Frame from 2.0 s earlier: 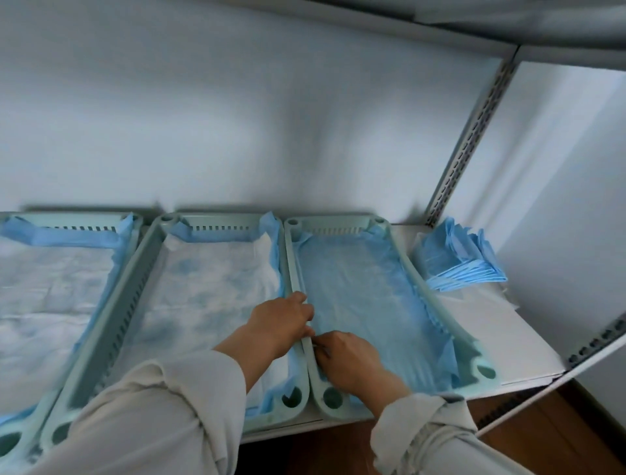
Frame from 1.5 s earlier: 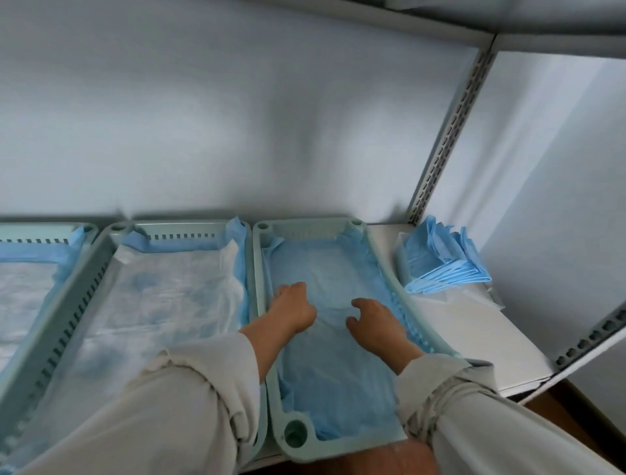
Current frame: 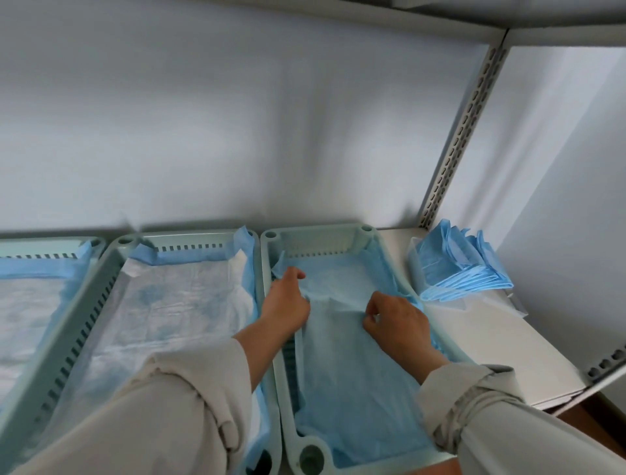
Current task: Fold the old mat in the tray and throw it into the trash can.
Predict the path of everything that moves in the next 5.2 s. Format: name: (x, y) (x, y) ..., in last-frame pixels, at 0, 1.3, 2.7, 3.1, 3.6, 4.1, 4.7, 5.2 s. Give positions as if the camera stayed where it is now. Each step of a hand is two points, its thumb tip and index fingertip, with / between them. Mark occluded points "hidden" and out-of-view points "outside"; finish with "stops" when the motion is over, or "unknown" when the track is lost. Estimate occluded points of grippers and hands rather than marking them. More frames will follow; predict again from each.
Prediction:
blue mat: (347, 338) (371, 413) (425, 235) (379, 411) (373, 412) outside outside outside
left hand: (302, 292)/(303, 271) (323, 313)/(329, 299) (287, 214)/(299, 210) (278, 342)/(284, 332) (377, 382)/(362, 345) (359, 379)/(354, 385) (335, 311)/(335, 329) (321, 389)/(334, 371)
right hand: (370, 308)/(371, 308) (340, 300)/(342, 298) (443, 241)/(440, 244) (429, 354)/(416, 346) (410, 315)/(396, 306) (408, 297)/(390, 290) (370, 348)/(361, 302) (385, 296)/(394, 325)

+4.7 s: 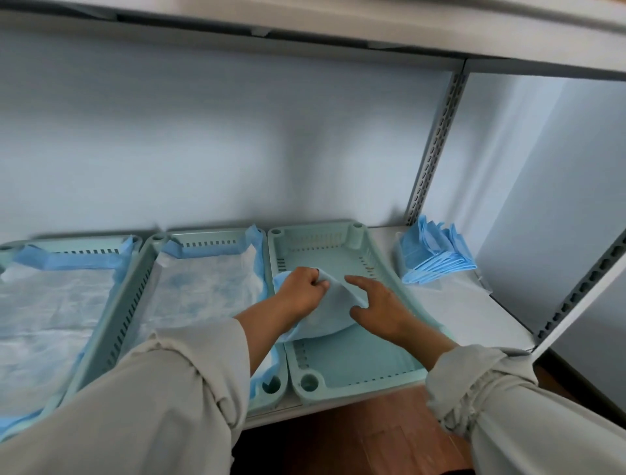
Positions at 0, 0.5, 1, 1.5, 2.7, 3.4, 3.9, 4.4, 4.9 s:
blue mat: (328, 309) (343, 299) (340, 284) (344, 292) (344, 298) (347, 301) (334, 278) (343, 287) (361, 231)
left hand: (325, 278)/(325, 291) (316, 335)/(327, 326) (319, 249)/(304, 263) (345, 253)/(341, 248) (354, 236)/(353, 216) (349, 250)/(347, 234) (340, 226)/(336, 221) (337, 224)/(340, 202) (330, 210)/(328, 208)
right hand: (352, 306)/(347, 274) (364, 268)/(369, 287) (390, 269)/(384, 255) (375, 260)/(362, 251) (364, 259)/(353, 252) (367, 252)/(354, 244) (373, 267)/(380, 265) (386, 253)/(390, 242) (401, 230)/(396, 227)

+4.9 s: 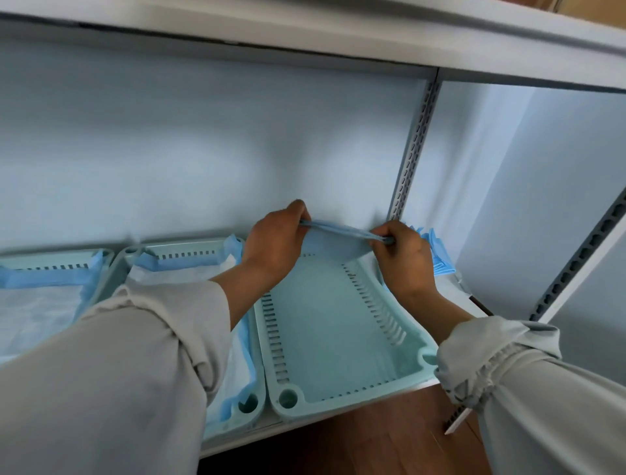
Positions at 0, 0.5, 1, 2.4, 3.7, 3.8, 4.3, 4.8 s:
blue mat: (337, 241) (326, 343) (327, 334) (327, 337) (309, 334) (311, 336) (309, 311) (271, 303)
left hand: (305, 220)/(304, 219) (305, 367)/(299, 367) (306, 313)/(304, 328) (312, 357)/(324, 330) (293, 328)/(291, 323) (298, 335)/(297, 330) (311, 318)/(302, 321) (269, 311)/(260, 313)
right hand: (378, 238)/(373, 235) (366, 363)/(363, 365) (356, 316)/(359, 319) (341, 341)/(347, 342) (322, 335)/(310, 328) (322, 334)/(318, 321) (313, 327)/(320, 320) (274, 319)/(278, 305)

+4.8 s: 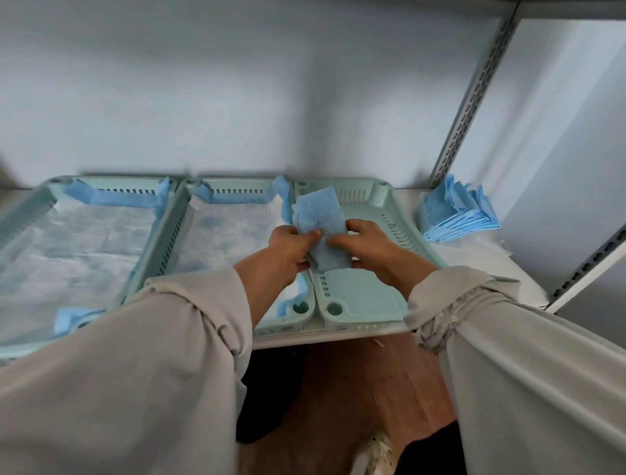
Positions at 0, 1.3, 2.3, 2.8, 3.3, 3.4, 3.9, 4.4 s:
blue mat: (323, 227) (254, 398) outside (254, 467) (263, 440) (267, 450) (266, 462) (256, 458)
black trash can: (266, 392) (231, 382) (245, 417) (246, 461) (267, 462) (272, 462) (271, 466) (255, 466)
left hand: (322, 233)/(311, 237) (195, 407)/(200, 411) outside (192, 469)/(205, 466) (209, 437)/(220, 427) (218, 425)/(226, 417) (214, 433)/(224, 427) (214, 423)/(232, 412)
right hand: (327, 240)/(329, 231) (238, 410)/(244, 405) outside outside (248, 444)/(261, 435) (257, 448)/(268, 438) (260, 446)/(271, 439) (246, 419)/(255, 413)

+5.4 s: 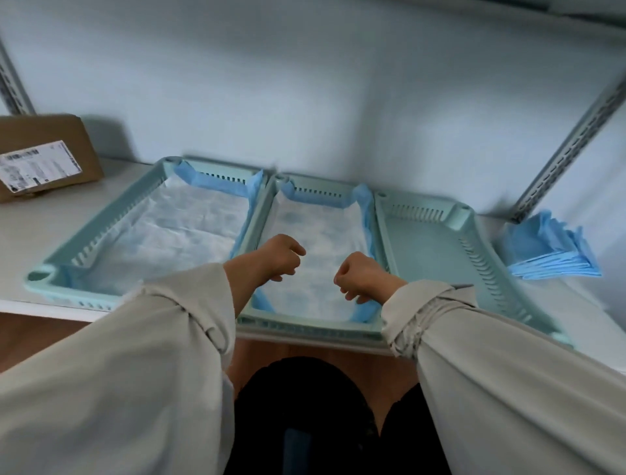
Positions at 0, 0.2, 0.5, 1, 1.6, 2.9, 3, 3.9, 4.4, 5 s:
white mat with blue border: (318, 250) (318, 250) (318, 250) (316, 256) (315, 255) (301, 260) (300, 260) (311, 262) (321, 260) (327, 261)
left hand: (295, 263)/(305, 254) (300, 251)/(307, 241) (295, 247)/(302, 237) (286, 255)/(290, 243) (296, 244)/(281, 238) (283, 218)/(285, 209) (280, 209)/(283, 206) (305, 212)/(314, 202) (321, 216)/(321, 219) (334, 224)/(334, 230)
right hand: (343, 278)/(340, 281) (334, 262)/(334, 267) (327, 244)/(329, 239) (348, 258)/(342, 248) (337, 258)/(331, 248) (290, 228)/(290, 226) (309, 240)/(311, 241) (351, 231)/(344, 230) (369, 222)/(373, 214) (381, 210)/(376, 210)

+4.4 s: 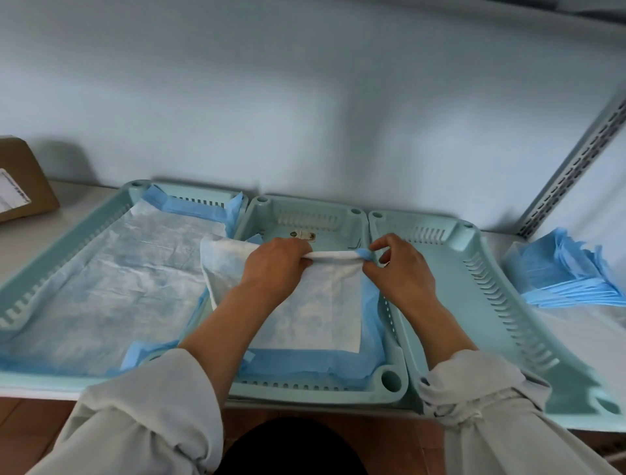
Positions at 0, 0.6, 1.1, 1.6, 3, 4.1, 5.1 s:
white mat with blue border: (308, 309) (316, 311) (307, 313) (332, 279) (299, 303) (308, 307) (311, 290)
left hand: (307, 254)/(308, 256) (323, 264)/(324, 270) (326, 270)/(327, 273) (303, 245)/(309, 242) (253, 327)/(264, 322) (280, 317)/(281, 283) (297, 308)/(288, 295)
right hand: (365, 258)/(370, 247) (379, 244)/(373, 243) (347, 272)/(342, 264) (371, 282)/(381, 285) (361, 318)/(364, 316) (346, 347)/(341, 309) (331, 291)/(337, 284)

